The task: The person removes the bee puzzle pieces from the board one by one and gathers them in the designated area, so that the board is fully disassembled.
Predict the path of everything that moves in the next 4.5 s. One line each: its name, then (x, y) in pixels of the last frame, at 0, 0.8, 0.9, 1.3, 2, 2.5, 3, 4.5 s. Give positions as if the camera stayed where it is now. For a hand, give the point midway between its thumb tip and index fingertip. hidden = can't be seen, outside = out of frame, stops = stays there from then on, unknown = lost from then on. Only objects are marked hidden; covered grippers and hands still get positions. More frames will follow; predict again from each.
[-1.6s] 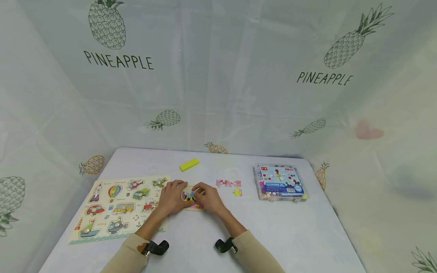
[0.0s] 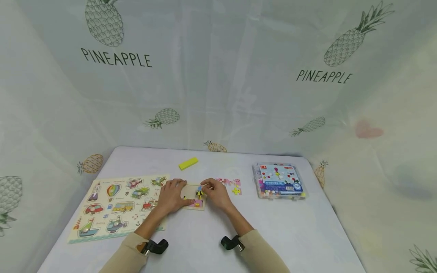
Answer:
bee puzzle piece with blue wing and stripes: (201, 193) (200, 194) (201, 195) (202, 196) (198, 193) (192, 193) (189, 192) (227, 192)
right hand: (201, 189) (201, 191) (203, 191) (206, 193) (201, 189) (192, 191) (188, 190) (230, 190)

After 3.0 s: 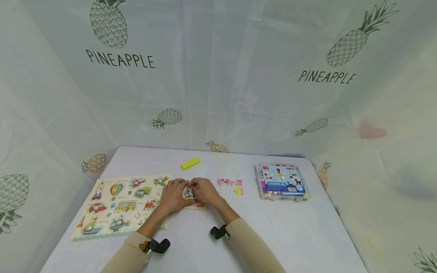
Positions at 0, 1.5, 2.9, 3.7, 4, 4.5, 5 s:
bee puzzle piece with blue wing and stripes: (191, 192) (229, 192) hidden (229, 192) stops
pink bee puzzle edge piece with wing tip: (186, 194) (187, 194) (188, 194) (188, 193) (188, 193) (194, 189) (212, 185)
right hand: (190, 190) (232, 190) (213, 191) (190, 193) (190, 194) (195, 191) (215, 186)

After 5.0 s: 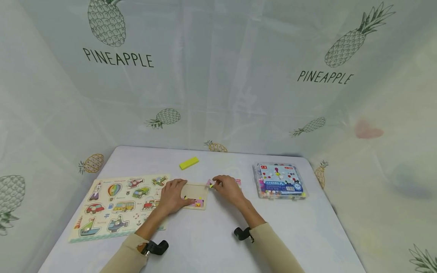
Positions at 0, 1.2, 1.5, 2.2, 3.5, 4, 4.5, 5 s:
pink bee puzzle edge piece with wing tip: (211, 184) (218, 190) (219, 190) hidden (220, 190) stops
pink corner puzzle piece with orange flower: (199, 203) (199, 203) (199, 203) (199, 203) (199, 202) (200, 202) (217, 200) (233, 200)
right hand: (214, 185) (222, 192) (223, 191) (207, 201) (200, 202) (201, 201) (220, 197) (235, 198)

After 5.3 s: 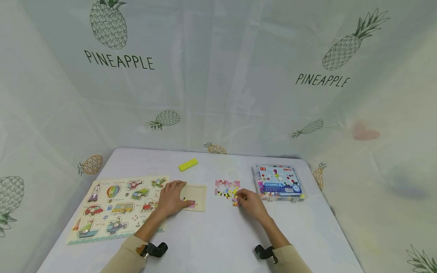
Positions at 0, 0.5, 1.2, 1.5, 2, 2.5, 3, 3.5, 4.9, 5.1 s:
right hand: (238, 200) (240, 200) (240, 200) (240, 200) (240, 200) (233, 198) (196, 207) (192, 208) stops

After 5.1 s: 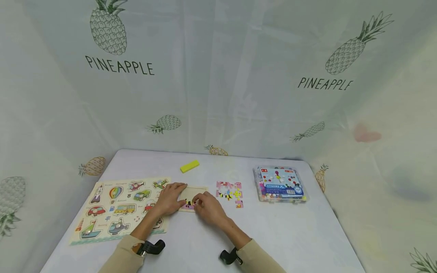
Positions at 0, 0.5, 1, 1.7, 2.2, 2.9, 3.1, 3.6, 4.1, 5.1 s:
pink puzzle edge piece with striped bee belly: (193, 205) (193, 205) (205, 206) (227, 205) (229, 204) (230, 204) (229, 203) (229, 203) (231, 209) (233, 209)
right hand: (194, 207) (193, 207) (207, 204) (231, 206) (233, 205) (233, 204) (233, 204) (232, 205) (231, 210) (194, 216)

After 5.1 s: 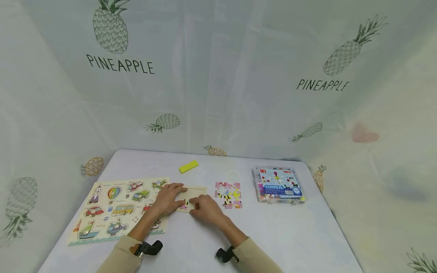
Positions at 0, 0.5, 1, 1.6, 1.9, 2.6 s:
pink corner puzzle piece with bee tail: (184, 206) (185, 205) (185, 204) (195, 201) (208, 203) (218, 203)
right hand: (190, 210) (187, 209) (188, 207) (198, 204) (212, 205) (221, 204)

